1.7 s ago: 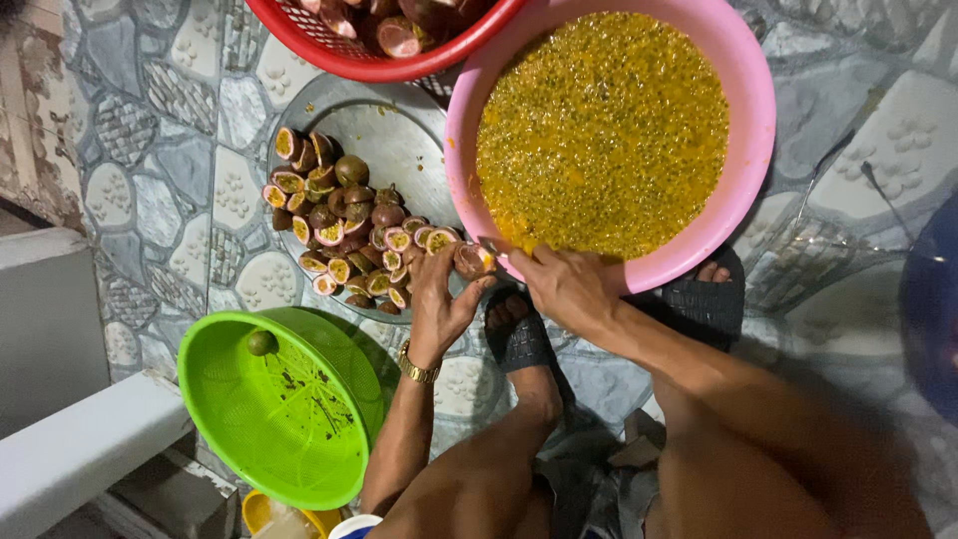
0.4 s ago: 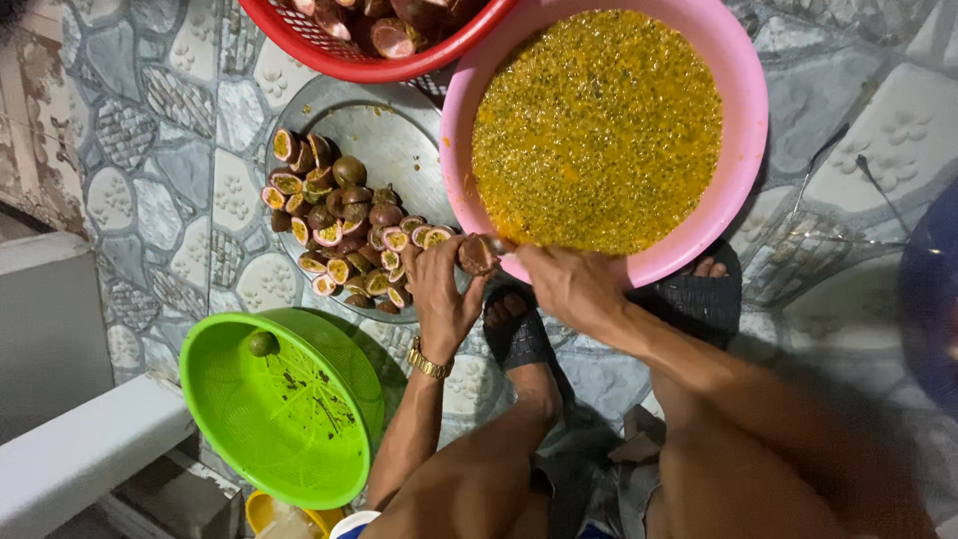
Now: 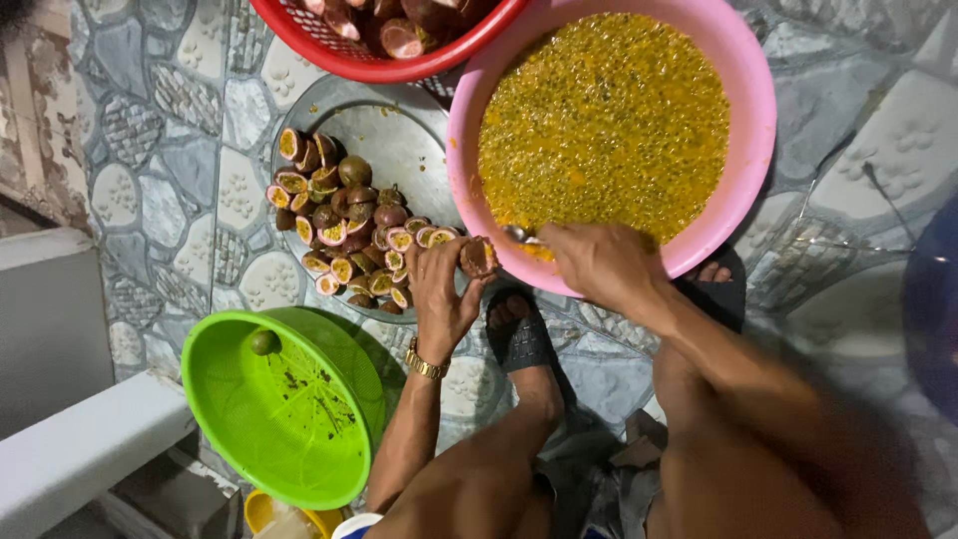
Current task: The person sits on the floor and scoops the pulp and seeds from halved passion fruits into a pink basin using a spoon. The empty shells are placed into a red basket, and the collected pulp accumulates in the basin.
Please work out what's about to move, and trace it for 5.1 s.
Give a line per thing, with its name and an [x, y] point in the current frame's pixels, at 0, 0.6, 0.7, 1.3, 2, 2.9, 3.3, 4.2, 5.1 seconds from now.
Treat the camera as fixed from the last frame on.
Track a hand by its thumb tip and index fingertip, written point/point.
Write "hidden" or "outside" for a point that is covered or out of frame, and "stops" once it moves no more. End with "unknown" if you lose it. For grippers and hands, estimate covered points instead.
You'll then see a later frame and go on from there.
metal spoon: [527, 237] [524, 240] [509, 249] [548, 264] [577, 288] [573, 291] [576, 291] [546, 254] [564, 224]
passion fruit half: [477, 258] [478, 255] [478, 256] outside hidden hidden hidden hidden hidden
passion fruit half: hidden hidden hidden hidden hidden hidden [410, 158] [472, 215] [515, 225]
left hand: [485, 280]/[469, 241] [493, 276]/[467, 240] [493, 276]/[462, 244] outside [319, 176]/[303, 143] [386, 142]/[367, 125] [426, 168]/[399, 135] [501, 242]/[456, 182] [530, 255]/[506, 193]
right hand: [561, 242]/[529, 222] [547, 266]/[546, 262] [538, 271]/[529, 266] [567, 273]/[570, 270] [614, 304]/[600, 290] [608, 309]/[597, 297] [615, 309]/[601, 296] [594, 258]/[569, 257] [615, 234]/[595, 234]

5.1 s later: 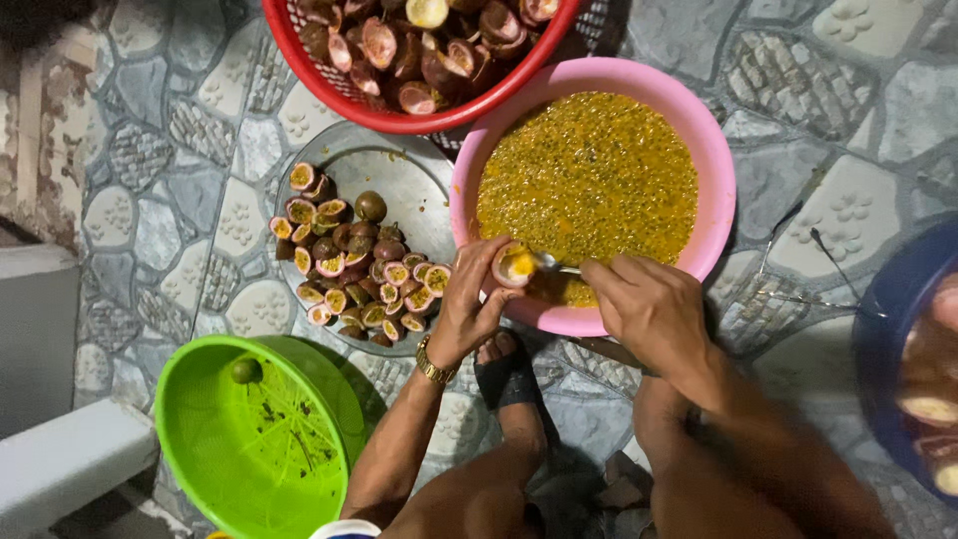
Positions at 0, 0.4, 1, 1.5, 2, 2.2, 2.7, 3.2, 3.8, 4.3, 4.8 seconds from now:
metal spoon: [557, 266] [552, 269] [561, 280] [546, 280] [552, 266] [526, 271] [510, 287] [508, 289] [555, 305] [560, 320] [548, 326]
passion fruit half: [513, 265] [517, 273] [513, 270] [510, 274] [489, 284] [481, 287] [476, 288] [475, 294] [408, 207] hidden hidden
left hand: [525, 293]/[506, 236] [530, 301]/[512, 245] [526, 296]/[509, 243] [519, 304]/[502, 254] [505, 309]/[484, 264] [493, 313]/[471, 271] [493, 312]/[468, 271] [492, 315]/[466, 278] [430, 208]/[418, 210] [323, 147]/[287, 117] [385, 216]/[357, 186]
right hand: [601, 278]/[583, 277] [598, 280]/[579, 285] [593, 290]/[586, 288] [576, 291]/[556, 288] [580, 282]/[578, 285] [553, 291]/[557, 297] [525, 297]/[529, 314] [530, 309]/[526, 305] [572, 310]/[580, 320] [587, 336]/[592, 332] [577, 342]/[578, 339]

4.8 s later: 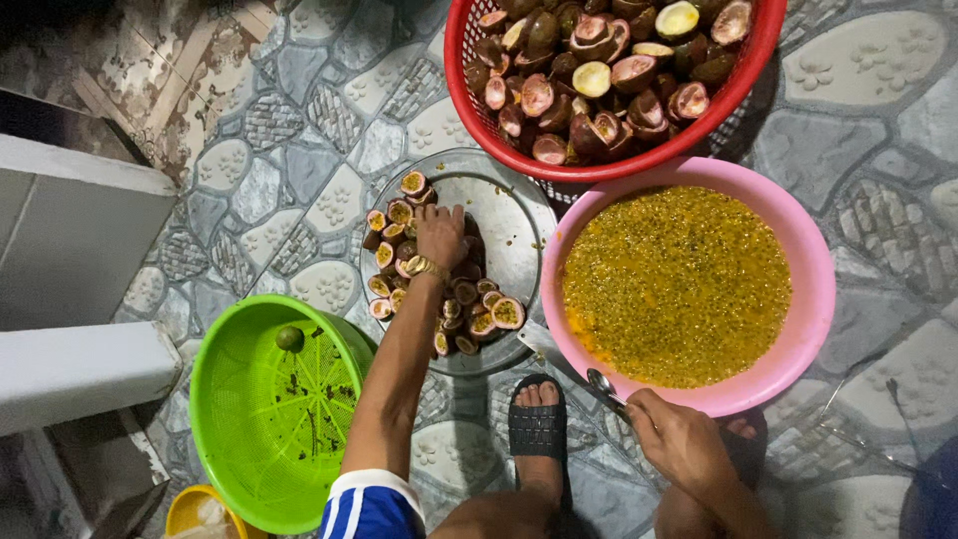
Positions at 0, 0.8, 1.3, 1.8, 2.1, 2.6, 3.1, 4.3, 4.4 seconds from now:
metal spoon: [608, 389] [614, 370] [620, 357] [622, 339] [618, 349] [632, 346] [618, 346] stops
passion fruit half: [471, 236] [488, 256] [572, 325] [591, 337] [602, 339] [599, 332] [602, 336] [583, 336] [588, 339]
left hand: [472, 240]/[459, 206] [479, 276]/[480, 237] [570, 357]/[571, 297] [584, 359]/[594, 313] [600, 364]/[609, 313] [594, 355]/[598, 308] [602, 359]/[608, 310] [583, 357]/[589, 312] [587, 363]/[593, 317]
right hand: [633, 414]/[635, 412] [646, 388]/[635, 376] [657, 371]/[643, 369] [658, 361]/[635, 348] [653, 367]/[633, 358] [662, 369]/[661, 378] [645, 362]/[640, 365] [645, 371]/[639, 372] [644, 362]/[631, 358]

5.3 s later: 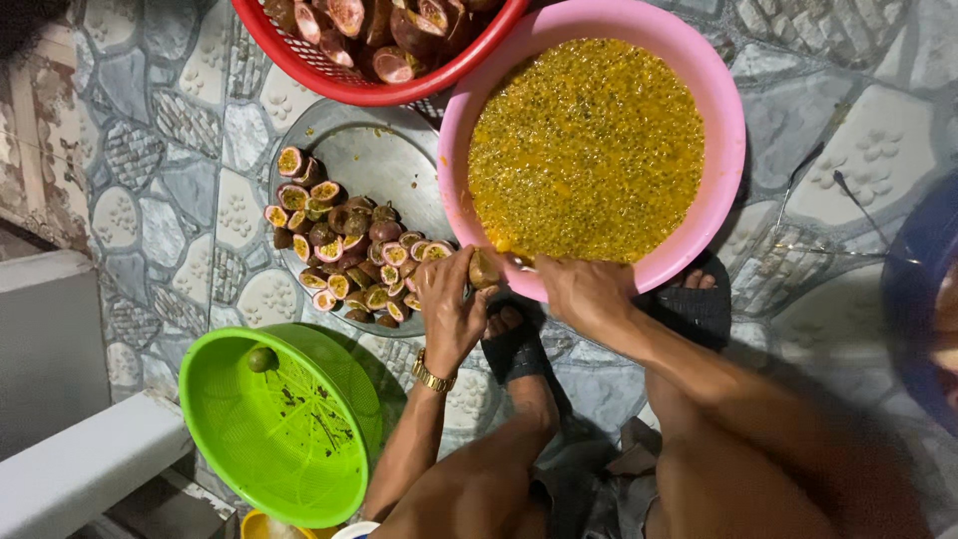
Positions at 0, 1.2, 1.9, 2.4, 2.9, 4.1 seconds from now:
metal spoon: [521, 262] [528, 262] [561, 295] [576, 292] [573, 299] [544, 253]
passion fruit half: [485, 268] [463, 276] hidden hidden hidden hidden
passion fruit half: [290, 162] [290, 162] [290, 162] [290, 162] [294, 162] [523, 248]
left hand: [494, 292]/[472, 252] [476, 292]/[458, 251] [268, 138]/[236, 118] [309, 171]/[273, 162] [315, 163]/[286, 161] [533, 275]/[512, 223]
right hand: [551, 281]/[538, 285] [550, 280]/[565, 285] [589, 309]/[588, 307] [609, 306]/[607, 312] [604, 310]/[605, 311] [577, 267]/[563, 264]

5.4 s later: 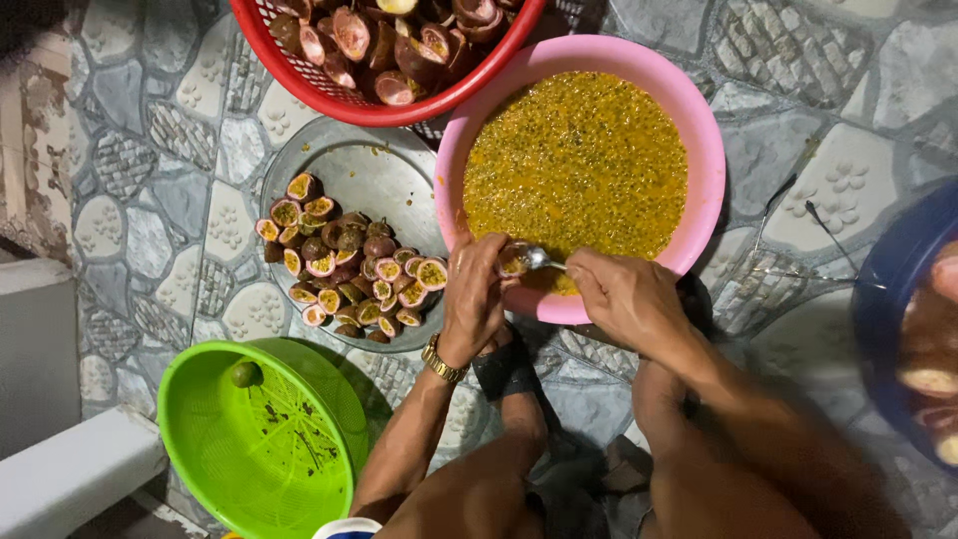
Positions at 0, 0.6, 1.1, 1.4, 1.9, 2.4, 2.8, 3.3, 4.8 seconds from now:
metal spoon: [546, 262] [540, 270] [547, 258] [552, 264] [513, 274] [497, 277] [542, 285] [546, 312] [512, 269]
passion fruit half: [512, 260] [517, 261] [503, 268] [491, 275] [476, 280] [473, 286] [413, 223] hidden hidden
left hand: [519, 279]/[503, 237] [522, 281]/[509, 236] [506, 289]/[491, 249] [496, 295]/[481, 256] [484, 302]/[465, 266] [489, 305]/[469, 274] [449, 239]/[426, 222] [294, 167]/[270, 145] [482, 274]/[452, 226]
right hand: [578, 276]/[576, 278] [578, 282]/[576, 289] [594, 268]/[574, 261] [581, 278]/[569, 270] [540, 288]/[537, 296] [521, 295]/[522, 306] [561, 299]/[563, 296] [575, 328]/[577, 322] [552, 277]/[533, 271]

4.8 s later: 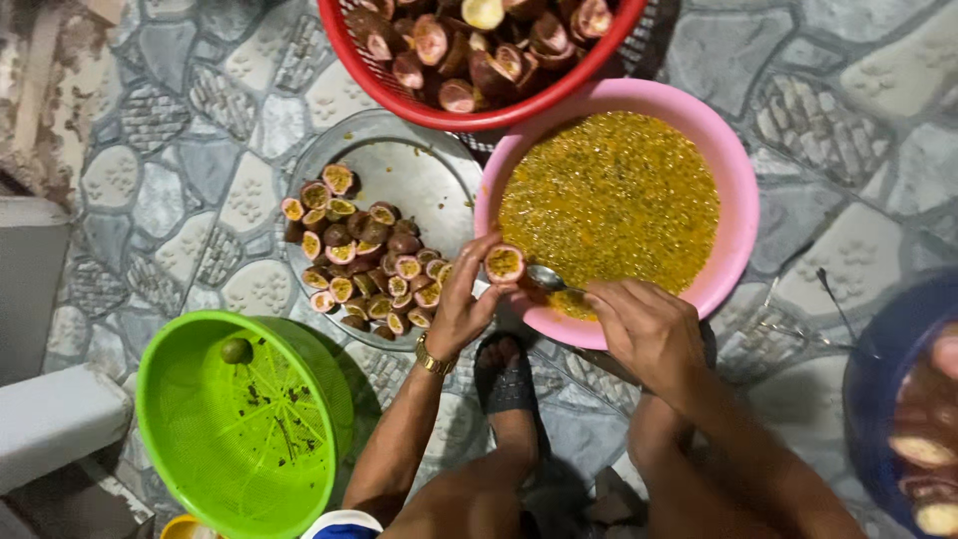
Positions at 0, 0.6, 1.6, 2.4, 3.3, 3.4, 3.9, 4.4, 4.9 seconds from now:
metal spoon: [557, 283] [569, 282] [583, 274] [530, 287] [558, 313] [566, 314] [557, 328] stops
passion fruit half: [504, 264] [548, 273] [518, 278] [495, 292] hidden hidden hidden hidden hidden
left hand: [518, 284]/[499, 234] [558, 292]/[551, 248] [522, 298]/[516, 264] [501, 312]/[491, 286] [461, 30]/outside [424, 37]/outside [371, 207]/[367, 210] [407, 204]/[377, 206] [427, 200]/[408, 166]
right hand: [595, 297]/[578, 288] [599, 298]/[598, 304] [613, 295]/[609, 294] [551, 311]/[557, 320] [582, 329]/[587, 333] [588, 332]/[590, 333] [586, 350]/[586, 343] stops

